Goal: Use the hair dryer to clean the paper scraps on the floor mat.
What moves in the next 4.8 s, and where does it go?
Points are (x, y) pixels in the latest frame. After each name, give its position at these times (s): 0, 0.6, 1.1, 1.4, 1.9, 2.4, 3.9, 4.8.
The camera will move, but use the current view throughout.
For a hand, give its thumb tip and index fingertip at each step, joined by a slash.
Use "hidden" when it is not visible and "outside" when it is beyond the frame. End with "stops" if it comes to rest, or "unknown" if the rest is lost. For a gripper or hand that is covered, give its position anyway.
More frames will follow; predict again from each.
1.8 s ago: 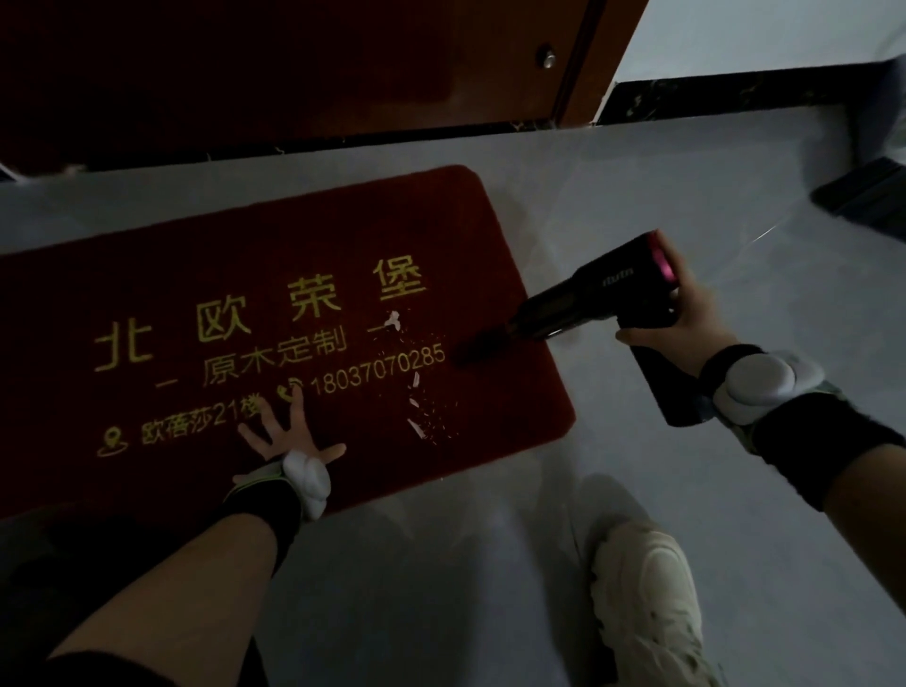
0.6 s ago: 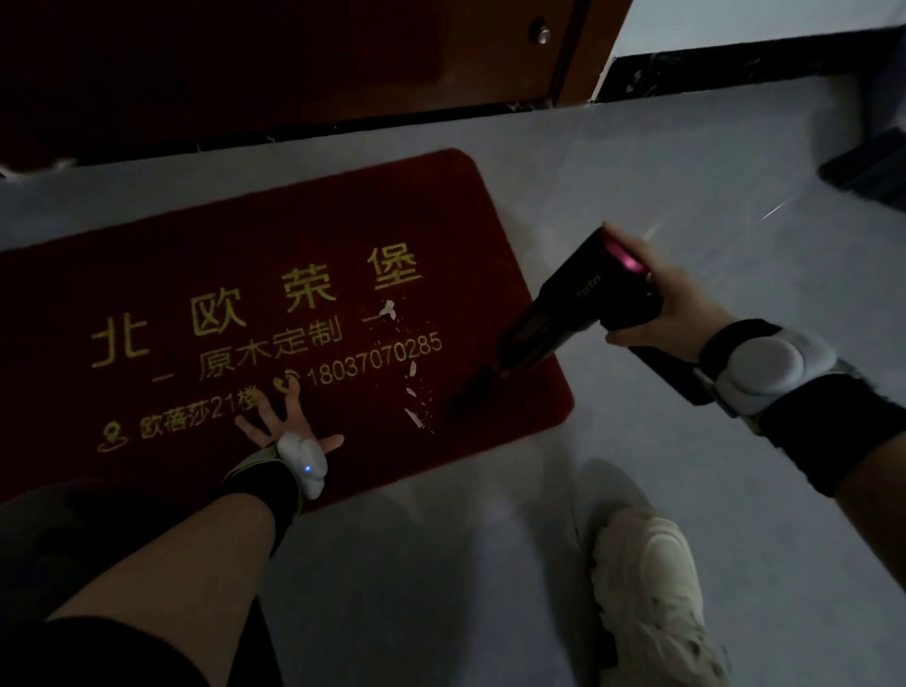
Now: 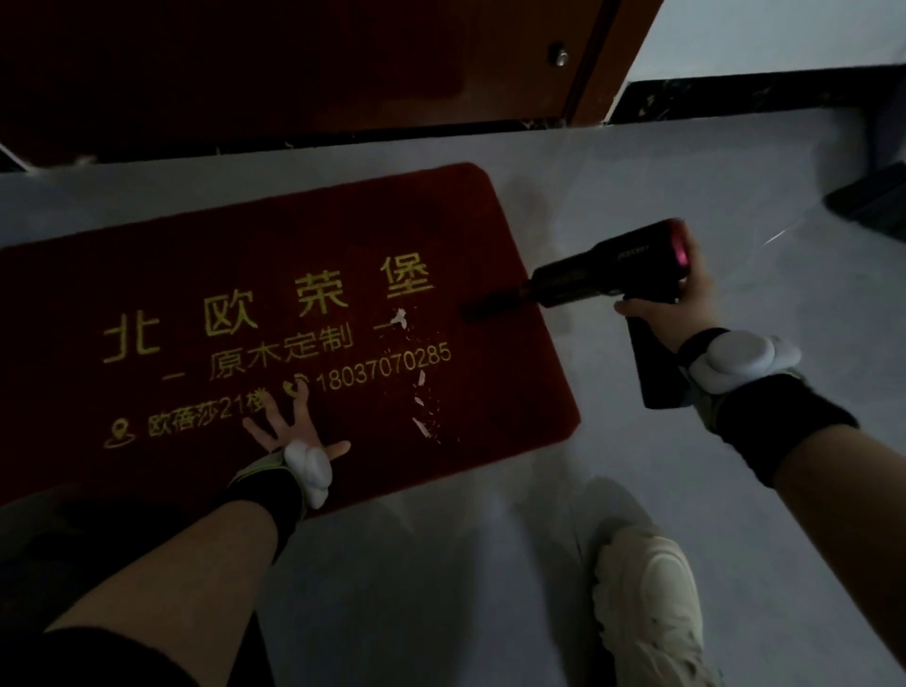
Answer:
black hair dryer body with pink ring: (648, 280) (641, 272) (614, 299) (627, 239) (614, 240) (622, 265) (604, 228) (566, 223)
narrow black nozzle: (498, 302) (486, 339) (475, 392) (493, 262) (481, 269) (486, 368) (468, 265) (432, 311)
translucent dust cup attachment: (563, 280) (550, 297) (531, 338) (548, 241) (534, 245) (537, 312) (527, 237) (486, 261)
right hand: (617, 302)/(676, 222) (620, 308)/(639, 195) (600, 329)/(600, 236) (600, 264)/(664, 176) (589, 276)/(639, 177) (610, 306)/(602, 196) (579, 248)/(632, 169) (552, 258)/(563, 157)

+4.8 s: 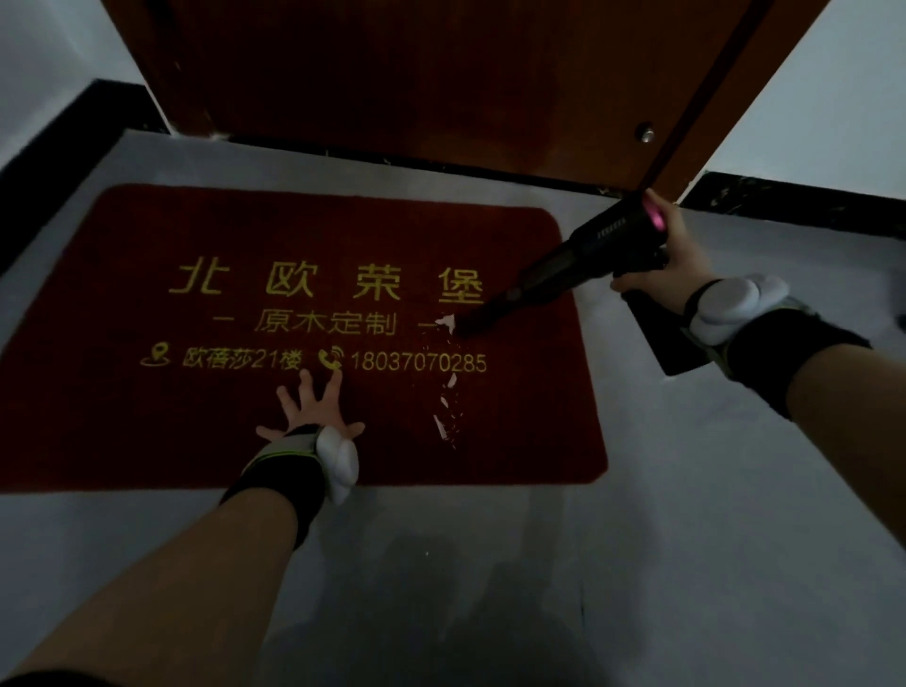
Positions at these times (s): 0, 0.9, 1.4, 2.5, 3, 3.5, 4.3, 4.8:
black hair dryer body with pink ring: (634, 255) (597, 261) (606, 258) (540, 247) (630, 243) (669, 253) (662, 284) (647, 243)
narrow black nozzle: (483, 314) (445, 316) (456, 309) (413, 297) (503, 275) (523, 299) (501, 352) (516, 271)
translucent dust cup attachment: (546, 278) (513, 280) (522, 273) (467, 263) (558, 251) (585, 267) (571, 307) (572, 247)
left hand: (359, 424)/(337, 367) (361, 437)/(347, 378) (360, 439)/(347, 379) (367, 434)/(345, 386) (364, 434)/(343, 386) (370, 436)/(344, 387) (346, 423)/(332, 377) (360, 409)/(342, 365)
right hand: (614, 285)/(643, 195) (571, 297)/(604, 215) (578, 283)/(615, 207) (520, 272)/(559, 180) (606, 260)/(664, 178) (646, 280)/(695, 192) (639, 318)/(661, 240) (624, 262)/(682, 182)

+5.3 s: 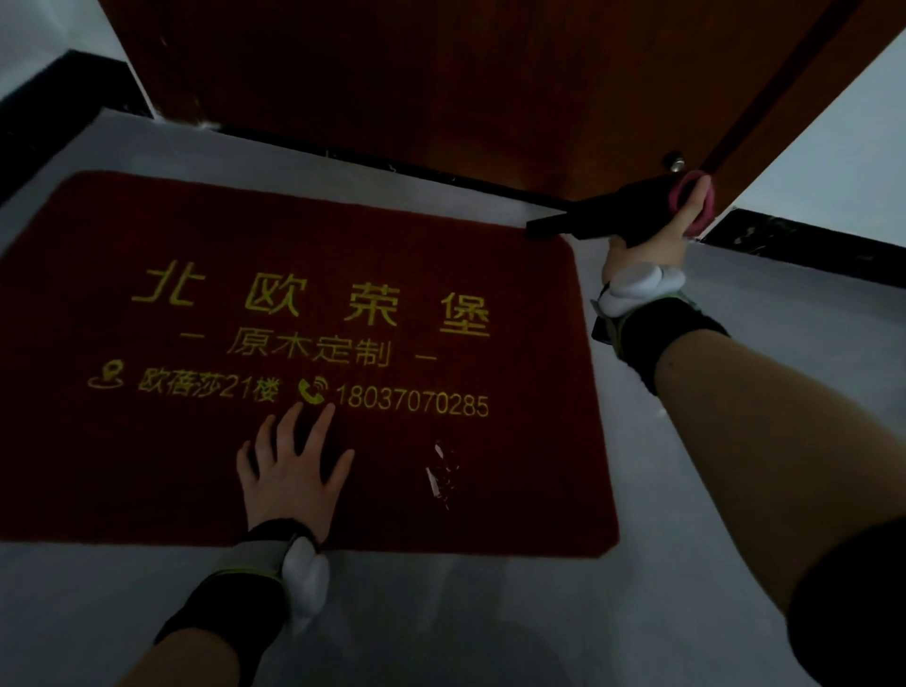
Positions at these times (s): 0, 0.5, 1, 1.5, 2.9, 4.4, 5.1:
black hair dryer body with pink ring: (654, 224) (665, 233) (656, 261) (650, 266) (683, 305) (723, 276) (720, 304)
narrow black nozzle: (548, 227) (542, 239) (488, 343) (497, 374) (546, 450) (564, 319) (555, 324)
translucent dust cup attachment: (595, 217) (598, 229) (563, 289) (565, 310) (599, 368) (634, 290) (628, 304)
left hand: (347, 445)/(327, 397) (348, 442)/(327, 395) (347, 443)/(326, 397) (345, 448)/(328, 399) (356, 475)/(342, 419) (360, 484)/(345, 428) (358, 485)/(345, 428)
right hand: (626, 228)/(714, 184) (643, 243)/(726, 194) (633, 295)/(665, 208) (636, 296)/(648, 211) (678, 345)/(663, 240) (685, 295)/(764, 220) (687, 329)/(762, 258)

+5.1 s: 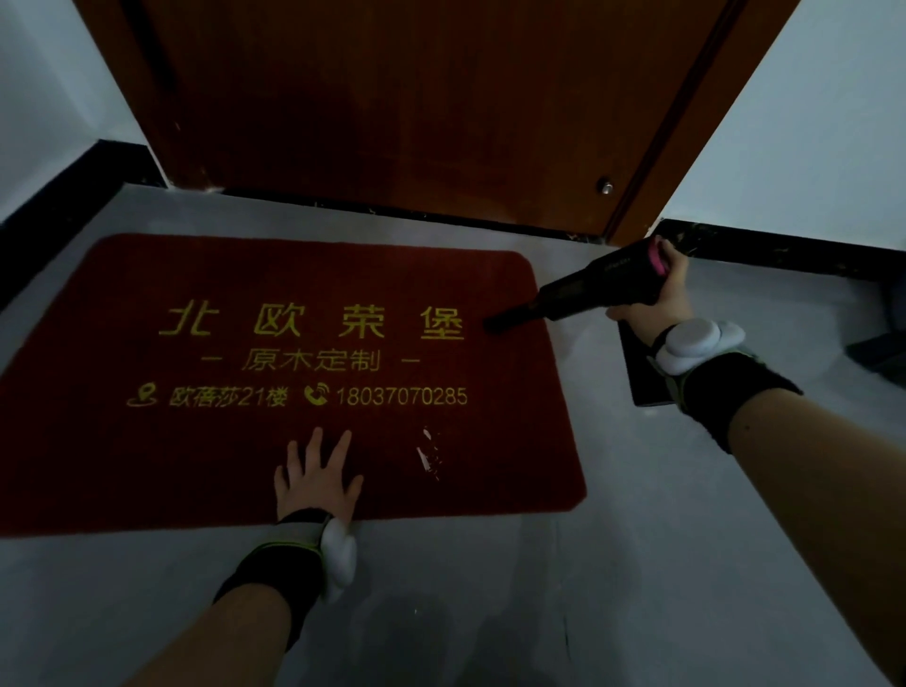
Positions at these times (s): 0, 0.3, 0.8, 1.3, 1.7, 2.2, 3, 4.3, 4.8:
black hair dryer body with pink ring: (634, 288) (614, 317) (577, 313) (566, 336) (592, 311) (600, 314) (557, 358) (613, 311) (594, 327)
narrow black nozzle: (511, 319) (476, 358) (449, 403) (457, 461) (461, 396) (467, 394) (433, 461) (473, 376) (457, 403)
translucent dust cup attachment: (566, 296) (543, 328) (505, 348) (501, 387) (518, 343) (526, 344) (491, 396) (534, 334) (519, 354)
left hand: (360, 468)/(345, 423) (360, 468)/(346, 423) (358, 471)/(345, 425) (357, 474)/(347, 427) (357, 474)/(347, 426) (338, 470)/(277, 434) (317, 466)/(268, 418) (305, 456)/(290, 404) (360, 426)/(354, 370)
right hand: (611, 309)/(660, 249) (596, 344)/(635, 284) (567, 343)/(572, 269) (566, 368)/(544, 296) (585, 343)/(588, 269) (587, 345)/(595, 276) (554, 390)/(539, 326) (595, 345)/(612, 257) (580, 362)/(590, 292)

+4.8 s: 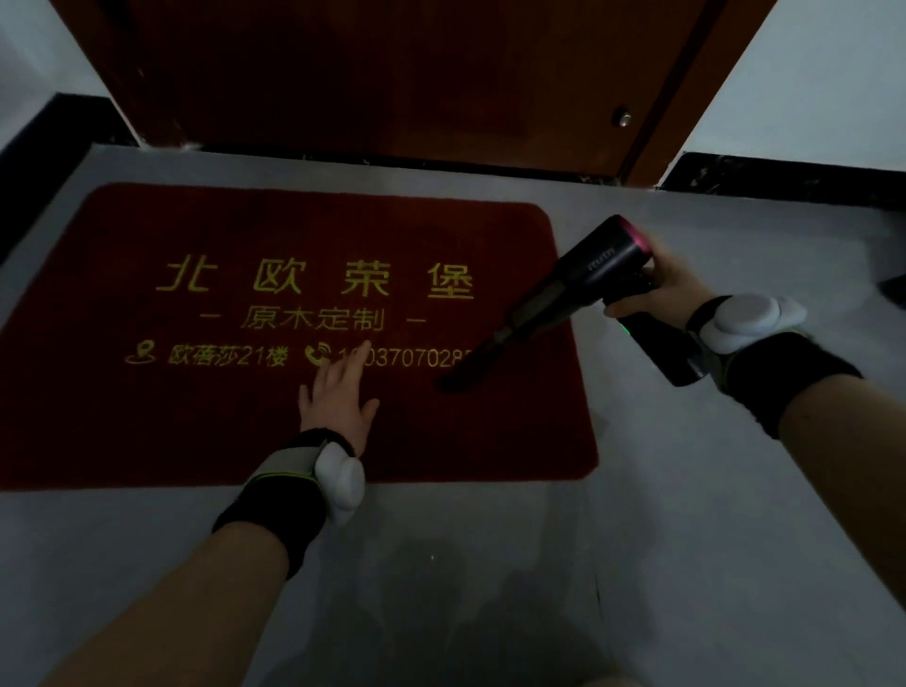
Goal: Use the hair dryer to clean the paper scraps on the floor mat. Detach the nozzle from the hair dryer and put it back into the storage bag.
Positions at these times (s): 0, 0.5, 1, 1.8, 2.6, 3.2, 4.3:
black hair dryer body with pink ring: (620, 275) (570, 173) outside hidden hidden hidden hidden
narrow black nozzle: (474, 364) (434, 222) (480, 2) hidden hidden hidden hidden
translucent dust cup attachment: (538, 309) (484, 191) outside hidden hidden hidden hidden
left hand: (374, 394)/(363, 335) (467, 228)/(450, 221) (502, 29)/(492, 14) unknown
right hand: (606, 314)/(615, 236) (555, 214)/(566, 167) (656, 45)/(668, 31) unknown

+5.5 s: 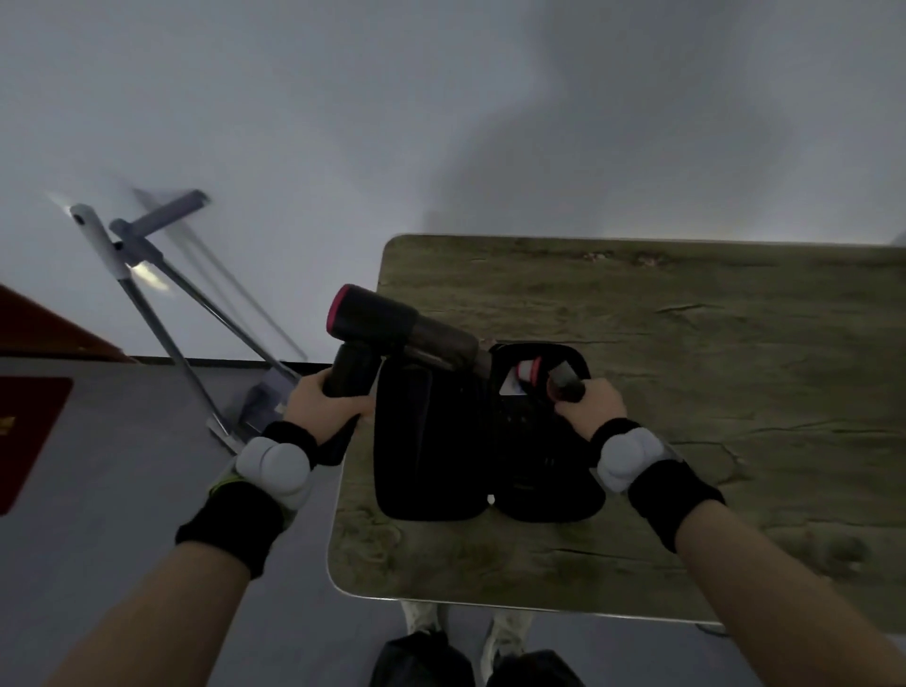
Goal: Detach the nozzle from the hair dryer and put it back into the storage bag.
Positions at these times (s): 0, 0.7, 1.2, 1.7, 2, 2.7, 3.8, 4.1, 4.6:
black hair dryer body with pink ring: (361, 344) (412, 369) (388, 369) (351, 381) (314, 382) (283, 371) (359, 427) (379, 424) (392, 417)
translucent dust cup attachment: (446, 347) (496, 388) (552, 400) (519, 427) (512, 425) (494, 420) stops
left hand: (372, 409)/(362, 397) (420, 438)/(403, 418) (401, 432)/(389, 427) (369, 438)/(352, 431) (337, 435)/(324, 430) (301, 427)/(287, 415) (352, 470)/(353, 425) (364, 441)/(361, 433) (372, 426)/(362, 441)
right hand: (557, 406)/(561, 410) (481, 406)/(490, 372) (532, 430)/(559, 419) (504, 438)/(542, 460) (459, 402)/(460, 384) (405, 434)/(403, 392) (448, 448)/(435, 459) (434, 443)/(421, 447) (438, 433)/(413, 425)

